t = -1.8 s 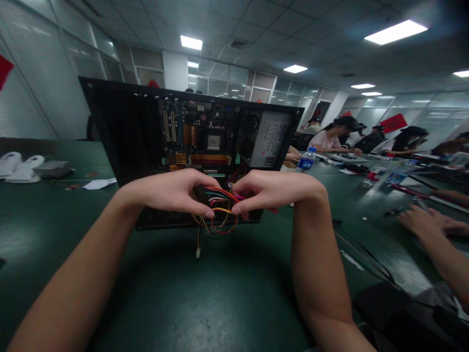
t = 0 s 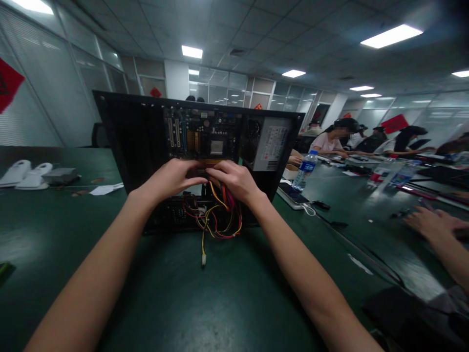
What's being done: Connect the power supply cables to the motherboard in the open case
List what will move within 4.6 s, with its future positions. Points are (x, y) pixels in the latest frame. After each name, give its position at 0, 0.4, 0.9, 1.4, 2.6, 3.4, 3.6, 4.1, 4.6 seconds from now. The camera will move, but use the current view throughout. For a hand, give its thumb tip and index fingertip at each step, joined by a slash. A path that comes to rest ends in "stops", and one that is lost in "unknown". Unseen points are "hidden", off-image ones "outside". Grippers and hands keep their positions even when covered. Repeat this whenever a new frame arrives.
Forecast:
bundle of multicolored power supply cables: (220, 203) (220, 202) (220, 203) (216, 200) (209, 206) (209, 207) (209, 207) (213, 208) (216, 204)
left hand: (208, 182)/(206, 172) (187, 184)/(202, 184) (200, 171)/(203, 168) (197, 157)/(195, 154) (205, 178)/(207, 176) stops
right hand: (212, 179)/(204, 174) (222, 171)/(219, 170) (226, 172)/(220, 169) (224, 172)/(221, 171) (222, 181)/(219, 179) (222, 182)/(219, 180) (220, 183)/(218, 179) (218, 182)/(217, 183) (214, 180)/(211, 175)

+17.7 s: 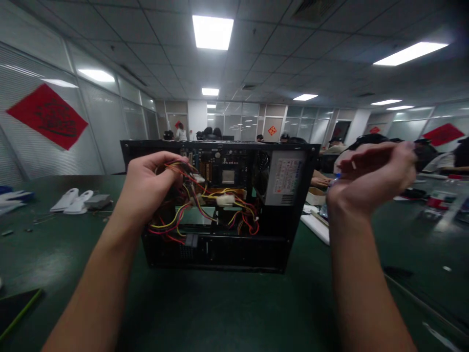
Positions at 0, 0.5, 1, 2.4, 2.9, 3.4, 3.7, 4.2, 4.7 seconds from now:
bundle of multicolored power supply cables: (192, 200) (164, 194) (215, 235) (183, 250) (213, 269) (209, 248) (217, 268) (204, 259) (214, 246)
left hand: (185, 168)/(187, 166) (133, 163)/(120, 148) (193, 236)/(207, 235) (170, 194)/(176, 203) (194, 261)/(209, 265) (209, 233)/(229, 223) (215, 253)/(227, 213) (212, 225)/(213, 217) (203, 194)/(209, 172)
right hand: (407, 152)/(353, 158) (207, 194)/(213, 217) (245, 200)/(257, 212) (199, 255)/(197, 242) (308, 273)/(306, 275) (204, 267)/(200, 251) (218, 276)/(218, 271) (206, 242)/(215, 254) (218, 200)/(208, 191)

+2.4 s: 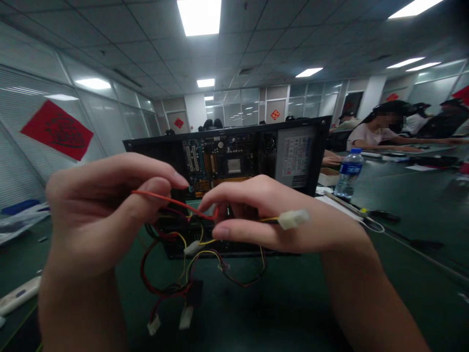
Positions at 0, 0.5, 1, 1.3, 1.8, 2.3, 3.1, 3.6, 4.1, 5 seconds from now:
bundle of multicolored power supply cables: (194, 235) (227, 252) (221, 232) (230, 249) (216, 242) (225, 230) (240, 236) (237, 232) (241, 238) (244, 225)
left hand: (173, 181)/(181, 189) (207, 246)/(223, 248) (218, 217)/(238, 204) (227, 236)/(235, 194) (221, 208)/(221, 200) (208, 180)/(212, 156) (217, 197)/(246, 177) (224, 196)/(252, 187) (228, 182)/(237, 170) (242, 177)/(242, 176)
right hand: (211, 238)/(208, 228) (330, 244)/(327, 250) (217, 249)/(212, 236) (232, 256)/(232, 252) (217, 225)/(227, 238) (224, 184)/(212, 176) (234, 193)/(223, 207) (231, 195)/(228, 196) (223, 202)/(220, 198) (245, 182)/(237, 191)

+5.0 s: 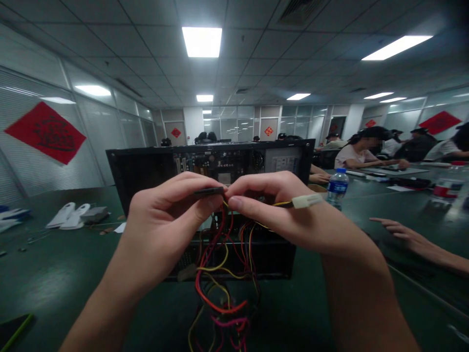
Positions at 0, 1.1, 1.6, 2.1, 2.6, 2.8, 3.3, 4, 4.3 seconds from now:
bundle of multicolored power supply cables: (224, 254) (232, 286) (241, 281) (228, 260) (217, 230) (215, 226) (228, 221) (225, 219) (221, 248)
left hand: (224, 200)/(225, 198) (201, 287)/(212, 263) (227, 342)/(222, 314) (232, 256)/(218, 273) (212, 231)/(213, 243) (216, 217)/(217, 224) (206, 219)/(214, 205) (190, 224)/(206, 186) (206, 232)/(218, 192)
right hand: (227, 206)/(219, 213) (230, 238)/(228, 241) (243, 244)/(238, 253) (228, 240)/(235, 254) (240, 185)/(241, 195) (239, 187)/(238, 195) (250, 176)/(248, 185) (237, 186)/(233, 194) (217, 216)/(223, 205)

